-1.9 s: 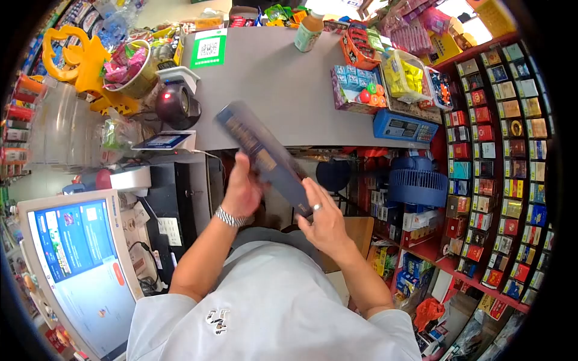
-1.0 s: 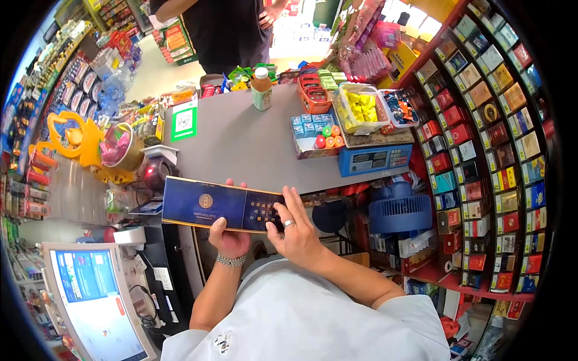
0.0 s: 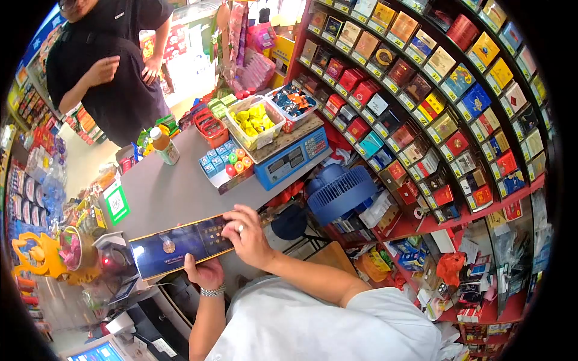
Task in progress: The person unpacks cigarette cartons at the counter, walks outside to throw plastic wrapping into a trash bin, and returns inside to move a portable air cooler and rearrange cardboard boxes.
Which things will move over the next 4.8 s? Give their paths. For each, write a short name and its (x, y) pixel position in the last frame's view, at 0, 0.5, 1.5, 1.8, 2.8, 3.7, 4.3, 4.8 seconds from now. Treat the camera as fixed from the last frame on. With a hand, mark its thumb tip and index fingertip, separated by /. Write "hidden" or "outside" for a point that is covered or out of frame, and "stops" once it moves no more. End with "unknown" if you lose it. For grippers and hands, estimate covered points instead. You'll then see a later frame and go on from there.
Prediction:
blue cigarette carton: (185, 245) (214, 286) (237, 285) (189, 272) (198, 243) (193, 240) (188, 243) (178, 234)
clear plastic wrapping: hidden (228, 260) (276, 218) hidden hidden (236, 258) (226, 273) (257, 257)
left hand: (186, 255)/(182, 230) (207, 288)/(210, 283) (226, 307)/(234, 283) (175, 291)/(183, 247) (187, 237)/(199, 228) (189, 233)/(187, 232) (187, 237)/(183, 235) (169, 236)/(176, 230)
right hand: (226, 234)/(228, 231) (256, 225)/(255, 228) (292, 195)/(286, 186) (283, 233)/(272, 211) (237, 268)/(235, 231) (237, 270)/(229, 235) (236, 271)/(227, 263) (245, 242)/(244, 235)

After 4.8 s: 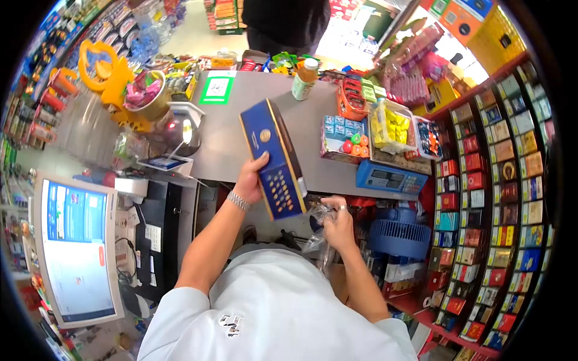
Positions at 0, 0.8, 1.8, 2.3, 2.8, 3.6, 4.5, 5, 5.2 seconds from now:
blue cigarette carton: (274, 160) (268, 177) (271, 143) (267, 138) (259, 141) (254, 143) stops
clear plastic wrapping: (320, 233) (293, 239) hidden hidden (291, 145) (324, 137) (316, 176) (297, 154) (289, 145)
dark blue cigarette pack: hidden hidden hidden hidden (289, 94) (320, 105) (320, 105) hidden hidden
left hand: (265, 155)/(273, 155) (257, 177)/(264, 172) (250, 141)/(254, 141) (249, 148)/(252, 145) (240, 142)/(246, 144) (306, 141)/(323, 131) (298, 164)/(314, 166) (317, 156)/(322, 155) (296, 140)/(299, 145)
right hand: (322, 214)/(325, 207) (274, 204)/(282, 181) (301, 140)/(303, 120) (262, 166)/(279, 150) (278, 110)/(306, 96) (333, 149)/(329, 144) (327, 176)/(313, 172) (317, 161)/(329, 140) (363, 129)/(362, 128)

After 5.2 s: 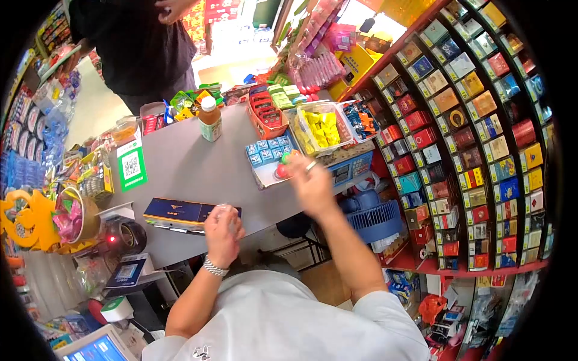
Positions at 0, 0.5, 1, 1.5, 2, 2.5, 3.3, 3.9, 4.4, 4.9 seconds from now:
blue cigarette carton: (190, 216) (190, 216) (196, 215) (206, 244) (210, 256) (213, 250) (238, 236) stops
clear plastic wrapping: (226, 217) (164, 249) (202, 244) (227, 265) (237, 270) (245, 263) (253, 257) stops
clear tub of yellow packets: (322, 128) (319, 131) (321, 131) (311, 134) (160, 200) stops
clear tub of blue and orange packets: (359, 120) (358, 115) (358, 118) (364, 112) (202, 174) stops
left hand: (229, 208)/(234, 211) (168, 243)/(170, 243) (193, 231)/(196, 238) (210, 259)/(216, 257) (222, 263)/(226, 257) (228, 255)/(233, 250) (235, 250)/(241, 244) (234, 251)/(241, 244) (230, 254)/(240, 248) (229, 250)/(238, 243)
right hand: (292, 166)/(290, 161) (339, 126)/(353, 127) (344, 131)/(352, 135) (344, 133)/(354, 138) (168, 194)/(185, 188) (242, 257)/(247, 247) (377, 132)/(391, 114) (381, 124)/(387, 109) (380, 125)/(388, 114) (383, 122)/(389, 119)

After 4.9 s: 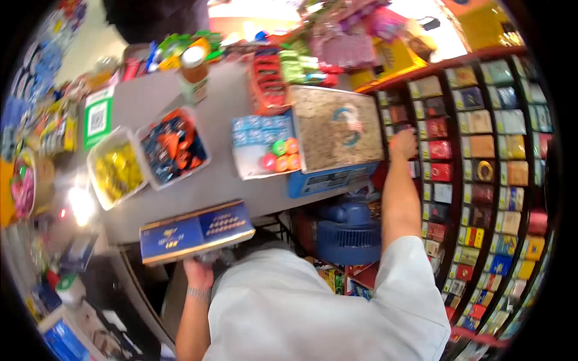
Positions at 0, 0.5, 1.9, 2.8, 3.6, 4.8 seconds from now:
blue cigarette carton: (196, 232) (201, 221) (201, 227) (200, 226) (197, 216) (195, 216)
clear plastic wrapping: (212, 257) (218, 248) (217, 251) (201, 259) (207, 257) (199, 248)
dark blue cigarette pack: (402, 128) (378, 128) hidden hidden hidden hidden
dark blue cigarette pack: hidden hidden hidden hidden (197, 245) (404, 131)
left hand: (188, 243)/(200, 234) (192, 237)/(203, 232) (197, 244)/(201, 236) (184, 247)/(194, 236) (183, 248)/(190, 236) (176, 238)/(184, 229)
right hand: (403, 135)/(410, 134) (234, 259)/(230, 246) (396, 134)/(415, 125) (213, 241)/(209, 226) (205, 233)/(196, 211) (399, 135)/(410, 131)

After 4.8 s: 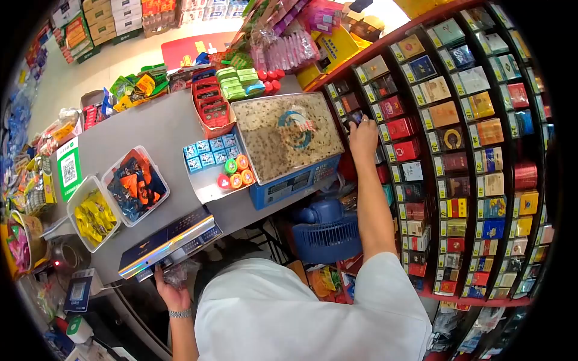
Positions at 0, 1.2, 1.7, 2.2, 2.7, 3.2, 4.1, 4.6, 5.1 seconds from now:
blue cigarette carton: (170, 245) (176, 249) (182, 255) (180, 246) (174, 244) (174, 242) (159, 241) (163, 237) (163, 237)
clear plastic wrapping: (180, 273) (183, 279) (185, 287) (170, 284) (170, 287) (172, 286) (161, 280) (126, 297) (115, 287)
dark blue cigarette pack: hidden hidden hidden hidden hidden (191, 260) (346, 144) (350, 126) (341, 119)
left hand: (157, 268)/(163, 258) (164, 276)/(167, 266) (166, 282)/(168, 273) (148, 278)/(149, 270) (153, 276)/(156, 273) (152, 280)/(154, 274) (140, 276)/(143, 270) (111, 299)/(111, 298) (100, 285)/(106, 281)
right hand: (353, 124)/(364, 117) (349, 122)/(368, 108) (352, 124)/(369, 117) (247, 264)/(242, 256) (174, 250)/(180, 240) (193, 275)/(180, 251) (352, 137)/(347, 138) (358, 124)/(349, 121) (349, 122)/(339, 118)

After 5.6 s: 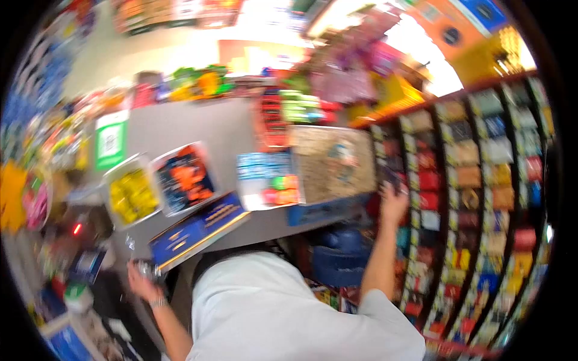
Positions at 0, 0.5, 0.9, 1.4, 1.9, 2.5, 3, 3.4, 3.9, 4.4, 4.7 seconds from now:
blue cigarette carton: (199, 231) (199, 231) (199, 231) (199, 231) (199, 231) (199, 231) (191, 228) (185, 221) (199, 231) stops
clear plastic wrapping: (147, 269) (166, 281) (179, 288) (193, 295) (189, 288) (148, 290) (174, 286) (202, 280) (251, 266) (271, 261) (250, 278)
dark blue cigarette pack: (389, 177) (394, 167) (393, 163) (396, 163) hidden hidden hidden hidden (404, 171) (404, 171) hidden
dark blue cigarette pack: hidden hidden hidden hidden hidden hidden hidden (212, 226) (297, 246) (342, 214) (399, 166)
left hand: (132, 265)/(133, 258) (142, 256)/(146, 254) (161, 263)/(163, 260) (188, 289)/(190, 284) (197, 289)/(193, 284) (153, 289)/(152, 283) (199, 253)/(201, 243) (209, 244)/(199, 212) (262, 269)/(266, 246) (275, 254)/(288, 242) (252, 271)/(262, 271)
right hand: (388, 184)/(393, 181) (389, 172)/(403, 165) (387, 167)/(405, 160) (389, 166)/(404, 168) (315, 221)/(311, 212) (219, 246)/(216, 239) (207, 225)/(209, 210) (207, 242)/(213, 212) (302, 248)/(306, 220) (338, 223)/(356, 196) (392, 170)/(409, 163)

